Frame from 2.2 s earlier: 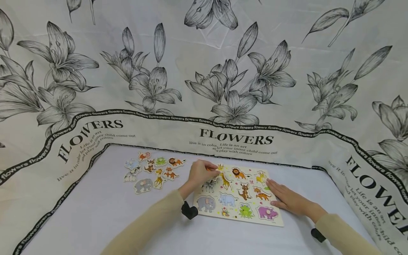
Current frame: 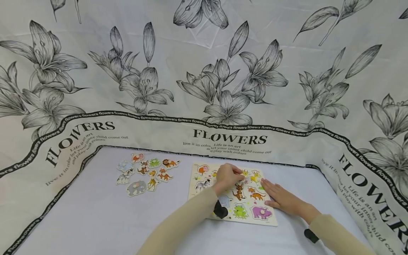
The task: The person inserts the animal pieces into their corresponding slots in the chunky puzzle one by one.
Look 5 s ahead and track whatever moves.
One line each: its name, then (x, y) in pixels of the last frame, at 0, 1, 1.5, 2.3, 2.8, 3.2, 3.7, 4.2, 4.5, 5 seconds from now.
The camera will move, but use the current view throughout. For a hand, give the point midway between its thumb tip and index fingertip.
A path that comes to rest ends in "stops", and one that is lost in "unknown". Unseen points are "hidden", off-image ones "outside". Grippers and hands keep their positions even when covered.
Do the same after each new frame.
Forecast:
yellow rabbit puzzle piece: (246, 176) (254, 176) stops
left hand: (250, 174) (258, 175) stops

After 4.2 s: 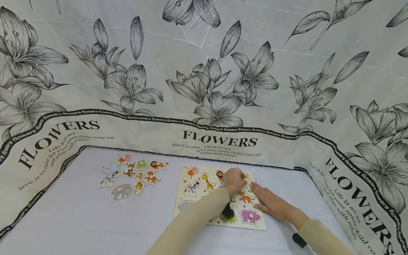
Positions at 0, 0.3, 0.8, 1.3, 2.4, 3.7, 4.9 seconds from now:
left hand: (251, 178) (251, 180) (250, 179) (244, 174) (218, 170) (170, 173) (128, 183)

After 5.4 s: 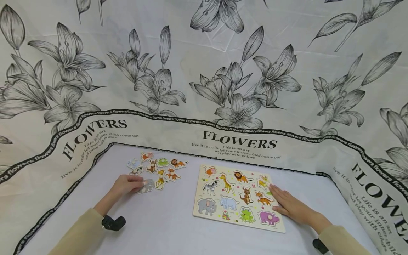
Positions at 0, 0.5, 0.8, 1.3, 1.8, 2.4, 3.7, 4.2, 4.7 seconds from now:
gray elephant puzzle piece: (146, 186) (147, 185) (147, 185) (147, 186) (148, 185) (156, 186) (178, 193) (188, 198) (198, 201)
left hand: (150, 182) (151, 183) (151, 183) (152, 183) (154, 182) (163, 183) (185, 189) (195, 194) (203, 197)

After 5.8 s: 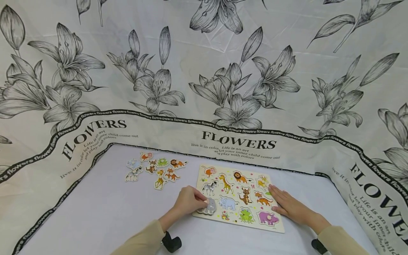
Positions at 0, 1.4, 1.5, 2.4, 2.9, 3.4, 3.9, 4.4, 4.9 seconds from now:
left hand: (213, 202) (213, 204) (213, 204) (211, 204) (201, 194) (180, 180) (167, 175) (159, 173) (150, 166)

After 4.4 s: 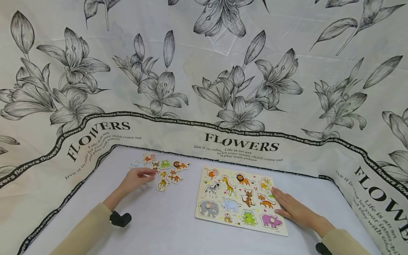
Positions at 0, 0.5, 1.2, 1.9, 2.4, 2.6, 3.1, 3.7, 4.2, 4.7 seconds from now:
light blue animal puzzle piece: (136, 164) (136, 164) (136, 164) (136, 164) (137, 164) (137, 164) (137, 165) (137, 165) (140, 166) (145, 167)
left hand: (162, 174) (153, 167) (142, 160) (143, 162) (145, 164) (144, 164) (145, 165) (144, 165) (145, 165) (149, 165)

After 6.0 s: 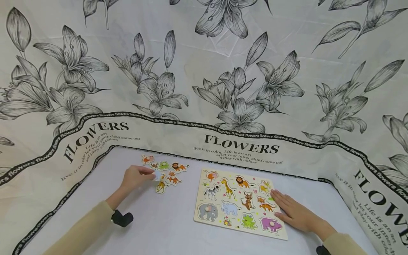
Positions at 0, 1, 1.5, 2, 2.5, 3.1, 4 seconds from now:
light blue animal puzzle piece: (157, 176) (173, 181) (185, 186) (196, 189) (206, 194) (216, 199) (228, 206)
left hand: (161, 173) (177, 178) (188, 183) (200, 187) (210, 192) (219, 196) (231, 203)

